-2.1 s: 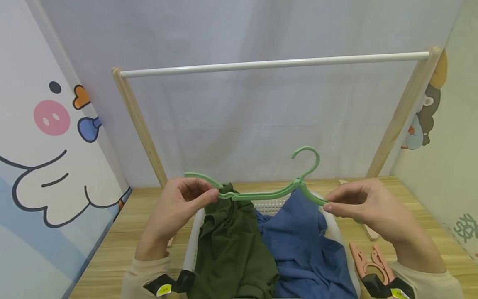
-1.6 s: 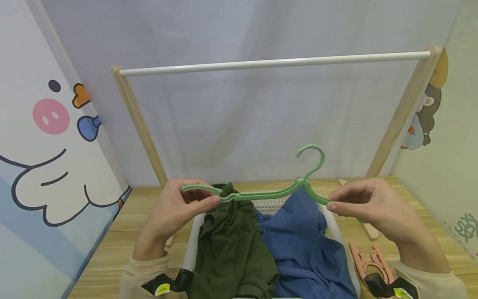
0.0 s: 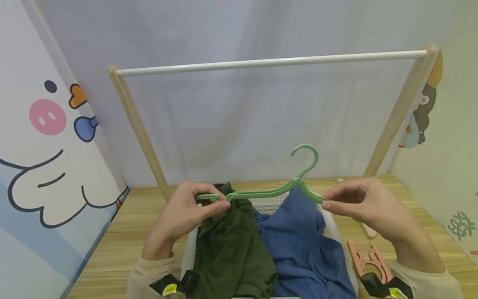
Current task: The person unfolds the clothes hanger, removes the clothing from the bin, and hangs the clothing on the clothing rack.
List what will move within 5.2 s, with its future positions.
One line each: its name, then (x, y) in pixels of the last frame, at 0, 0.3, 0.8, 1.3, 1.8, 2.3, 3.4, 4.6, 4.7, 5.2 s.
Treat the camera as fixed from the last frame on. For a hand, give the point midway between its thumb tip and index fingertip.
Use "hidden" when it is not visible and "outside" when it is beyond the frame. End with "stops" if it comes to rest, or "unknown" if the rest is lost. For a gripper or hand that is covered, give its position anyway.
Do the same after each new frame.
green folding hanger: (296, 181) (296, 180) (309, 191) (314, 196) (316, 197) (353, 186) (368, 170) (363, 172) stops
left hand: (226, 202) (227, 201) (236, 205) (242, 209) (244, 209) (242, 200) (270, 203) (295, 198) (292, 202) (287, 199)
right hand: (316, 198) (323, 184) (322, 183) (311, 195) (314, 196) (346, 187) (359, 173) (356, 172) stops

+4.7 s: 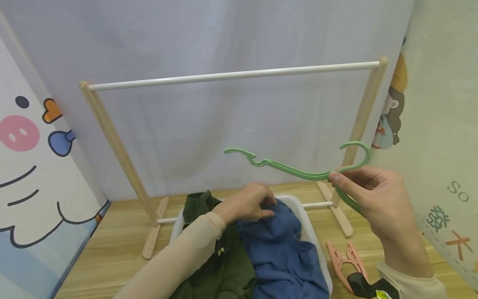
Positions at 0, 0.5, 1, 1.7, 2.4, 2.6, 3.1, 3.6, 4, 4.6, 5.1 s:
green folding hanger: (329, 175) (328, 175) (330, 172) (330, 171) (324, 172) (322, 172) (315, 176) (311, 178) (283, 171) (246, 160) (213, 153)
blue T-shirt: (281, 253) (282, 253) (279, 247) (271, 250) (268, 253) (267, 253) (266, 252) (265, 252) (265, 253) (265, 250) (260, 248)
left hand: (271, 207) (265, 204) (245, 183) (208, 202) (210, 211) (210, 217) (204, 213) (201, 211) (202, 208) (203, 209) (200, 206)
right hand: (322, 176) (320, 176) (322, 173) (322, 173) (318, 174) (316, 175) (310, 180) (304, 182) (278, 174) (240, 165) (210, 159)

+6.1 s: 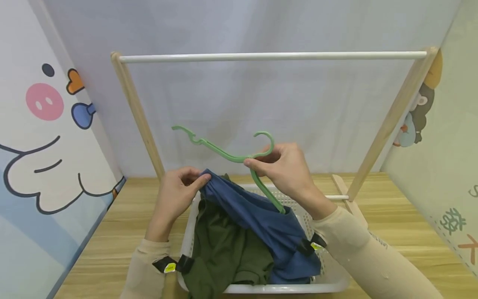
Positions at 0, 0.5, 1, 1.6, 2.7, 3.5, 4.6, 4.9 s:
green folding hanger: (247, 158) (250, 172) (256, 168) (258, 166) (295, 147) (318, 167) (317, 177) (311, 182)
blue T-shirt: (273, 230) (270, 228) (277, 231) (282, 232) (307, 221) (308, 226) (307, 230) (306, 230)
left hand: (208, 176) (197, 169) (202, 172) (206, 177) (221, 186) (209, 173) (203, 170) (211, 174)
right hand: (244, 162) (247, 176) (252, 173) (254, 170) (290, 153) (311, 173) (310, 182) (303, 187)

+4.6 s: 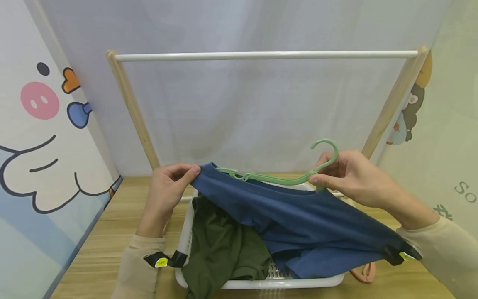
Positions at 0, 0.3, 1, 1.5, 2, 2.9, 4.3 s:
green folding hanger: (311, 174) (305, 179) (303, 181) (313, 172) (327, 168) (308, 175) (288, 188)
blue T-shirt: (302, 225) (301, 225) (302, 226) (303, 223) (304, 222) (301, 227) (301, 237)
left hand: (200, 169) (209, 172) (216, 174) (214, 177) (203, 172) (224, 185) (243, 193)
right hand: (304, 179) (298, 184) (296, 185) (307, 177) (318, 174) (301, 180) (284, 192)

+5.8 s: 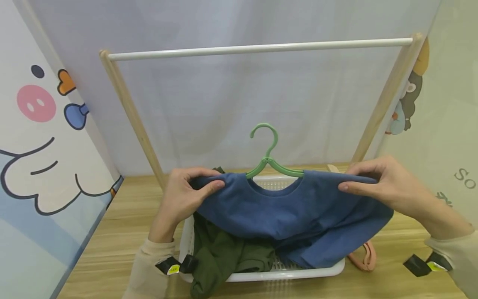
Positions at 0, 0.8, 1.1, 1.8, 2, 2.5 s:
green folding hanger: (267, 159) (282, 150) (288, 147) (322, 97) (343, 69) hidden
blue T-shirt: (297, 216) (298, 212) (300, 210) (309, 188) (317, 169) hidden
left hand: (221, 180) (208, 177) (208, 178) (211, 188) (210, 190) unknown
right hand: (332, 185) (347, 182) (351, 180) (383, 149) (401, 134) unknown

